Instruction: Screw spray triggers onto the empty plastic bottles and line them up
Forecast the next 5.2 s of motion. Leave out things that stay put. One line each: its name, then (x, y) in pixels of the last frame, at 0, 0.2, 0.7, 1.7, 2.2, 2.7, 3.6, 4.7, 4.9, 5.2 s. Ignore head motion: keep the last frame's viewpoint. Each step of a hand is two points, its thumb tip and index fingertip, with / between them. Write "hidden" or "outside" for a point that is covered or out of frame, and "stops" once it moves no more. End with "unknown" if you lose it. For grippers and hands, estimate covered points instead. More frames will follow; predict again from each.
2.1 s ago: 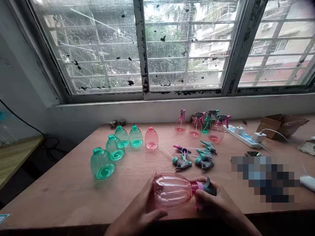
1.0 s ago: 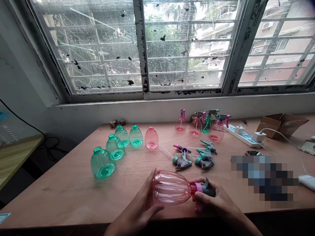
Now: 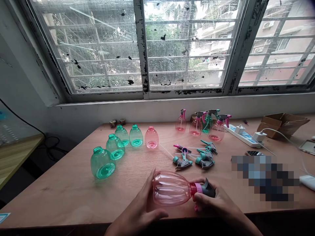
left hand: (164, 212)/(155, 169) (164, 209)/(156, 169) (164, 210)/(156, 168) (165, 214)/(156, 170) (162, 208)/(156, 171) (167, 222)/(156, 170) (164, 211)/(156, 171) (162, 210)/(155, 169) (164, 215)/(156, 171) (163, 209)/(156, 169)

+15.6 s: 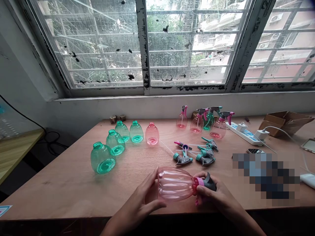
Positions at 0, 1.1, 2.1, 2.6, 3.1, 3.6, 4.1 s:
pink spray bottle with trigger: (180, 184) (180, 184) (179, 188) (179, 190) (178, 187) (184, 144) (187, 125)
left hand: (164, 202)/(158, 169) (163, 203)/(159, 168) (163, 209)/(155, 165) (167, 215)/(163, 174) (163, 203)/(159, 170) (163, 201)/(155, 165) (163, 204)/(159, 167)
right hand: (196, 187)/(195, 183) (195, 185)/(195, 183) (196, 188)/(194, 187) (199, 178)/(194, 188) (199, 176)/(192, 178) unknown

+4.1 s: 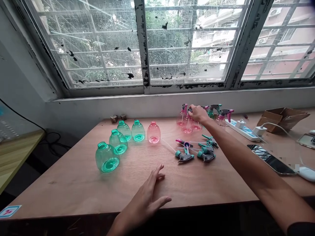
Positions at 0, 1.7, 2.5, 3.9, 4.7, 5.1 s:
green plastic bottle: (107, 158) hidden (150, 165) (167, 173) (169, 176) (171, 178)
grey and teal spray trigger: (185, 157) (184, 162) (204, 161) (200, 171) (202, 175) (203, 175)
right hand: (188, 113)/(189, 109) (187, 172)/(182, 159) (210, 162)/(200, 159) (197, 170)/(199, 168) (191, 178)/(189, 171) (191, 180)/(191, 176)

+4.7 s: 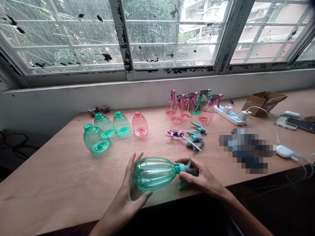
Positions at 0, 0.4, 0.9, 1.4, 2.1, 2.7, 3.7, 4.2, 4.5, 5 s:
left hand: (149, 188)/(138, 154) (150, 189)/(140, 156) (154, 193)/(139, 156) (155, 193)/(144, 158) (151, 188)/(142, 158) (152, 187)/(147, 160) (152, 190)/(140, 157) (155, 195)/(140, 158) (155, 193)/(142, 157) (153, 192)/(138, 156)

